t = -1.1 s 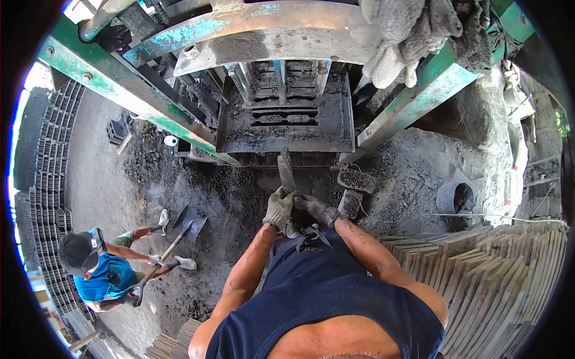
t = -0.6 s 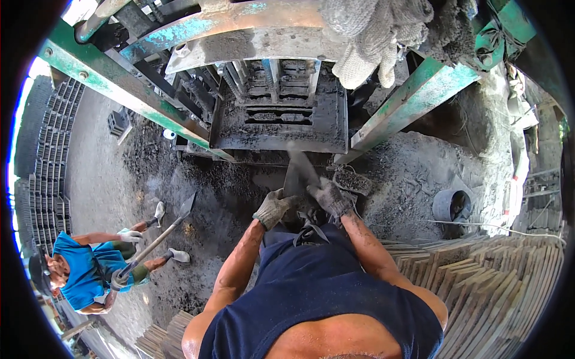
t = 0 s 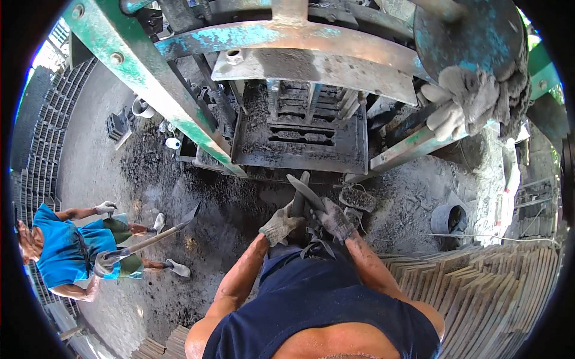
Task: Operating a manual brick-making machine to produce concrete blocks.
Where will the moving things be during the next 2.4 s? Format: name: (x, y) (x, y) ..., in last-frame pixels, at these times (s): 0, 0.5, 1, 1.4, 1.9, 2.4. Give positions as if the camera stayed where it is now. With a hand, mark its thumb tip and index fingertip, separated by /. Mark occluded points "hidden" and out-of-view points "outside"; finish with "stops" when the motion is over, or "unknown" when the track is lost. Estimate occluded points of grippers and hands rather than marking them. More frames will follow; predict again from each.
flat gray scraper blade: (300, 193) (291, 192) (292, 193) (309, 198) (248, 157) hidden
flat gray scraper blade: (305, 191) (295, 191) (298, 197) (313, 192) (343, 138) hidden
dark crumbly concrete mix: hidden hidden hidden (298, 136) (298, 136) (310, 140)
left hand: (303, 221)/(303, 203) (294, 219)/(294, 196) (297, 220)/(289, 196) (307, 221)/(305, 197) (256, 173)/(245, 157) (297, 147)/(294, 142)
right hand: (316, 211)/(317, 205) (309, 212)/(306, 200) (308, 219)/(307, 207) (321, 214)/(321, 206) (347, 148)/(349, 145) (327, 159)/(331, 149)

